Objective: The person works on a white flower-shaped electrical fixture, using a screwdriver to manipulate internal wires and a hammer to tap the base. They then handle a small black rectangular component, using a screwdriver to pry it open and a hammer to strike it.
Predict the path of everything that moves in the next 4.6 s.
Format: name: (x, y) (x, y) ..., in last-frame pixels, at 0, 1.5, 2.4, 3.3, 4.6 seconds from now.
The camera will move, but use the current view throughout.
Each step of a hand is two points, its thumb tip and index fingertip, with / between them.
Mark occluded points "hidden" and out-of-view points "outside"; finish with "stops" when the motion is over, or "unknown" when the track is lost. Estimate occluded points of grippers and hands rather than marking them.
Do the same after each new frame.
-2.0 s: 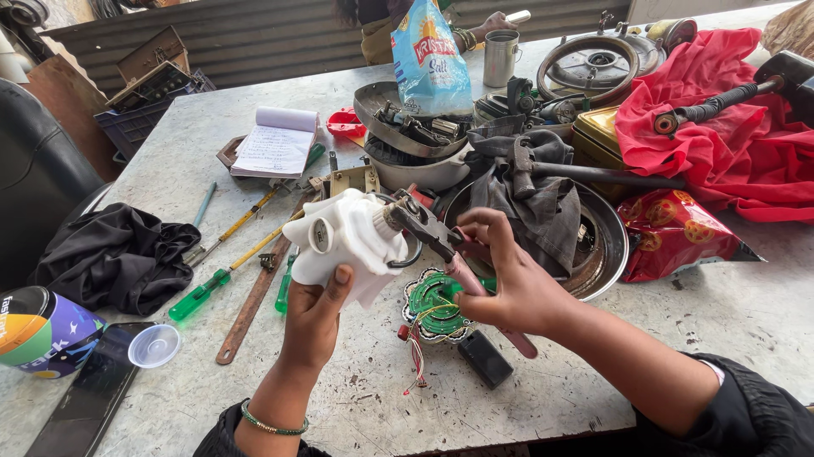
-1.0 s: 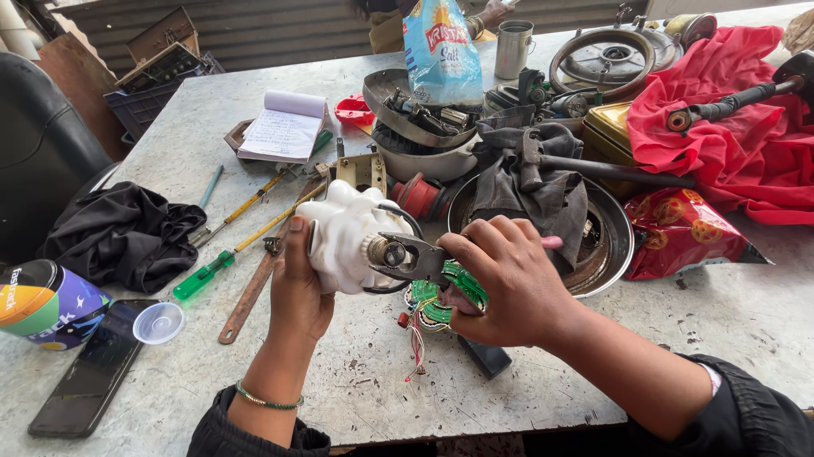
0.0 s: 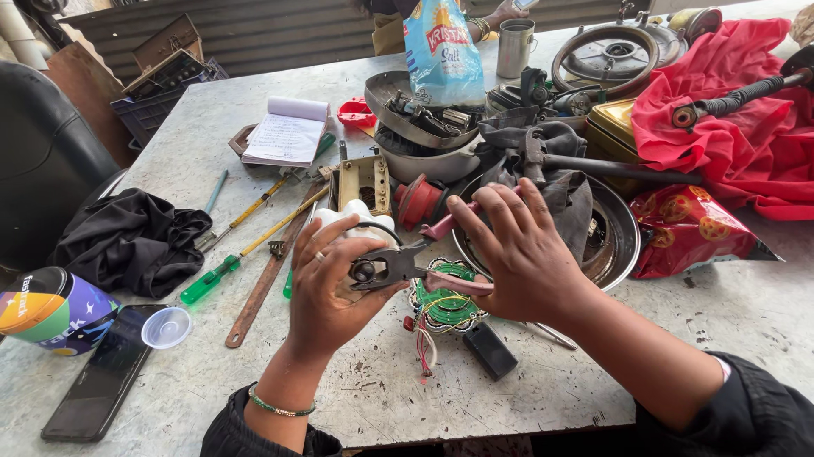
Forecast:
white flower-shaped lamp housing: (352, 239) (320, 241) (306, 249) (356, 445) outside
pink-handled pliers: (420, 264) (434, 253) (428, 262) outside outside
left hand: (406, 282)/(378, 244) (352, 300)/(249, 202) (326, 282)/(264, 208) outside/(316, 369) outside/(307, 429)
right hand: (461, 291)/(456, 198) (467, 328)/(440, 253) (455, 350)/(433, 254) outside/(506, 387) outside

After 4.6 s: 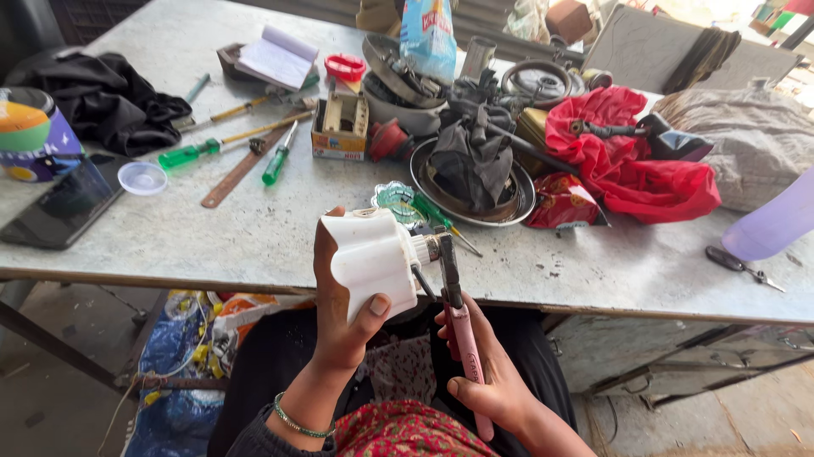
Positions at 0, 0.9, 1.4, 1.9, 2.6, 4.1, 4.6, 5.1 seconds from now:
white flower-shaped lamp housing: (375, 260) (332, 108) (352, 151) (354, 166) (328, 173) (325, 177) (334, 179) (333, 168)
pink-handled pliers: (457, 311) (499, 177) (585, 201) (567, 184) stops
claw hammer with dark handle: (515, 140) (515, 140) (515, 140) (523, 139) (502, 139) (394, 191) (390, 198) (396, 192)
left hand: (388, 293)/(341, 209) (331, 132)/(302, 64) (357, 166)/(335, 112) (354, 167)/(338, 135) (325, 158)/(332, 148) (330, 156)/(350, 147) (354, 171)/(356, 150) (350, 184)/(343, 125)
right hand: (454, 385)/(452, 297) (536, 189)/(536, 169) (613, 189)/(611, 174) (538, 164)/(539, 147) (504, 192)/(499, 174) (416, 233)/(395, 196) (406, 237)/(388, 204) (412, 233)/(394, 199)

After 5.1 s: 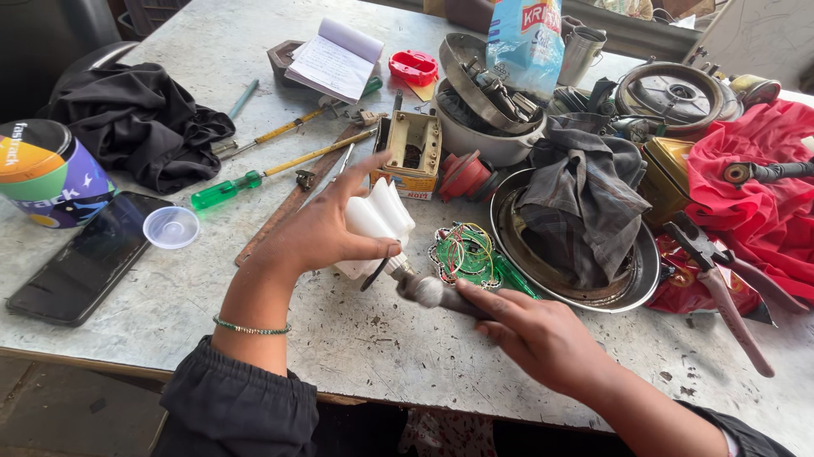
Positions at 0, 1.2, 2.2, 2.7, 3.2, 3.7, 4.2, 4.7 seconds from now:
white flower-shaped lamp housing: (375, 228) (364, 225) (373, 220) (371, 220) (381, 283) (344, 289) (357, 279) (365, 270)
claw hammer with dark handle: (468, 303) (489, 286) (520, 267) (504, 241) (505, 221) (485, 246) (454, 200) (421, 264)
left hand: (397, 254)/(391, 164) (372, 211)/(362, 201) (377, 213)/(364, 205) (374, 217)/(372, 192) (328, 282)/(319, 242) (381, 321)/(287, 233) (387, 315)/(292, 232) (377, 307)/(320, 247)
right hand: (479, 331)/(458, 280) (504, 323)/(494, 277) (514, 305)/(504, 289) (517, 277)/(515, 223) (527, 270)/(533, 219) (501, 306)/(508, 254) (487, 271)/(477, 245) (448, 297)/(392, 251)

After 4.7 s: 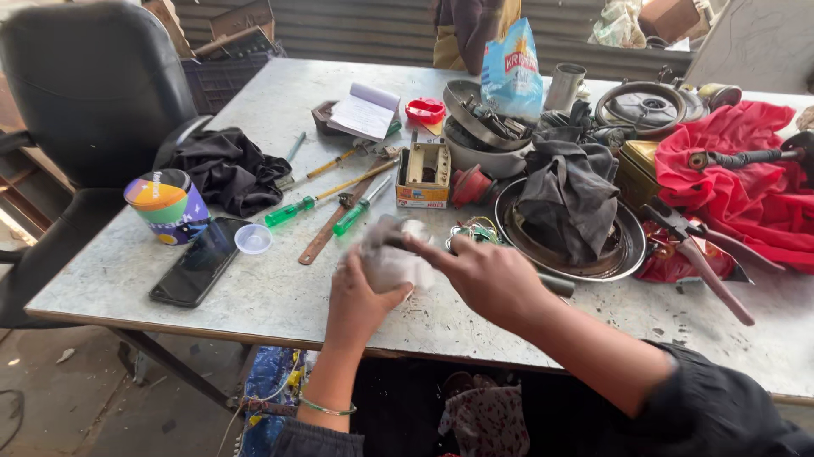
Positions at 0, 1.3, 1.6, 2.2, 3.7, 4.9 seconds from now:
white flower-shaped lamp housing: (397, 264) (405, 287) (406, 287) (397, 280) (387, 295) (416, 296)
claw hammer with dark handle: (439, 255) (494, 308) (523, 268) (462, 291) (529, 290) (576, 332)
left hand: (408, 292)/(362, 248) (400, 311)/(396, 234) (396, 312)/(391, 242) (401, 288)/(388, 240) (406, 325)/(392, 312) (413, 339)/(415, 328)
right hand: (455, 258)/(414, 224) (503, 341)/(504, 283) (515, 317)/(528, 261) (477, 317)/(468, 268) (518, 347)/(528, 285) (585, 370)/(586, 320)

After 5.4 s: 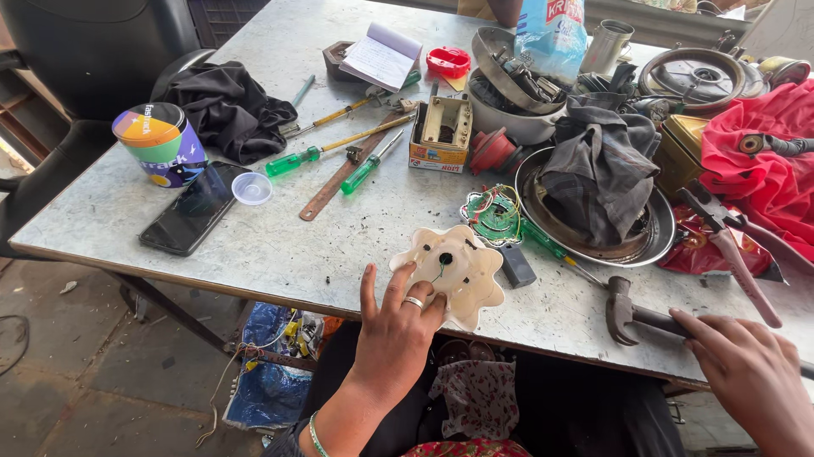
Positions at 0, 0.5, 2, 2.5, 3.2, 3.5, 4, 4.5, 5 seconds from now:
white flower-shaped lamp housing: (448, 274) (438, 264) (440, 200) stops
small black rectangular battery: (516, 265) (516, 265) (521, 297) (491, 302) (487, 315) (494, 319) (488, 313) stops
green flower-shaped circuit board with wires: (492, 216) (492, 216) (492, 216) (492, 216) (492, 216) (492, 216) (492, 216) (492, 216) (493, 240)
left hand: (430, 316)/(439, 299) (449, 320)/(456, 307) (452, 302)/(439, 275) (493, 304)/(491, 285) (503, 321)/(493, 301) (511, 332)/(503, 302) (507, 325)/(500, 300) (499, 309)/(489, 298) (499, 308)/(486, 294)
right hand: (691, 347)/(680, 313) (623, 338)/(625, 309) (522, 321)/(532, 278) (509, 333)/(519, 293) (516, 328)/(514, 297) (523, 313)/(528, 302) (532, 304)/(539, 284) (514, 321)/(514, 297) (511, 326)/(518, 311)

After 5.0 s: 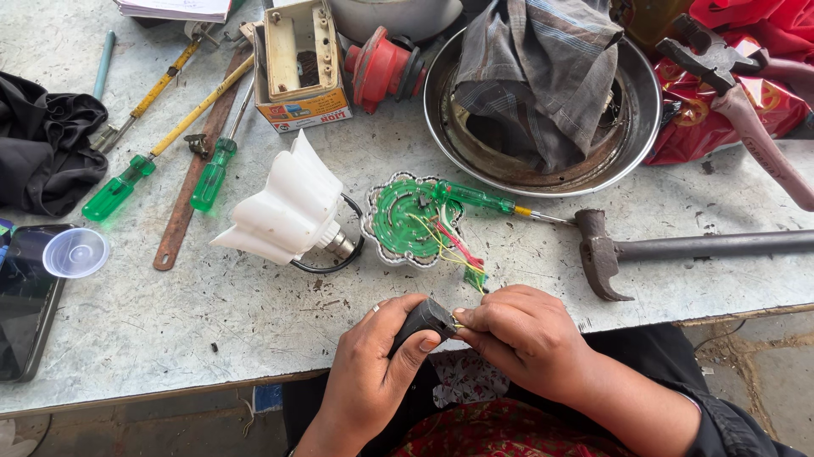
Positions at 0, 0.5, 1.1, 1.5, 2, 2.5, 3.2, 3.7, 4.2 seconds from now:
small black rectangular battery: (424, 324) (421, 321) (419, 331) (419, 319) (397, 323) (421, 319) (408, 318) (429, 324) (400, 311)
green flower-shaped circuit board with wires: (411, 220) (413, 226) (416, 237) (402, 234) (403, 247) (461, 299) (461, 299) (416, 273) (399, 282)
left hand: (434, 333)/(421, 299) (436, 335)/(419, 299) (428, 333)/(424, 294) (440, 322)/(416, 293) (420, 321)/(398, 300) (440, 319)/(418, 290) (433, 318)/(412, 297) (434, 327)/(426, 308) (429, 307)/(397, 281)
right hand: (461, 339)/(465, 320) (463, 326)/(474, 311) (463, 305)/(452, 282) (471, 270)/(447, 274) (460, 291)/(451, 297) (471, 300)/(462, 295) (477, 296)/(466, 288) (436, 316)/(433, 303) (442, 310)/(460, 300)

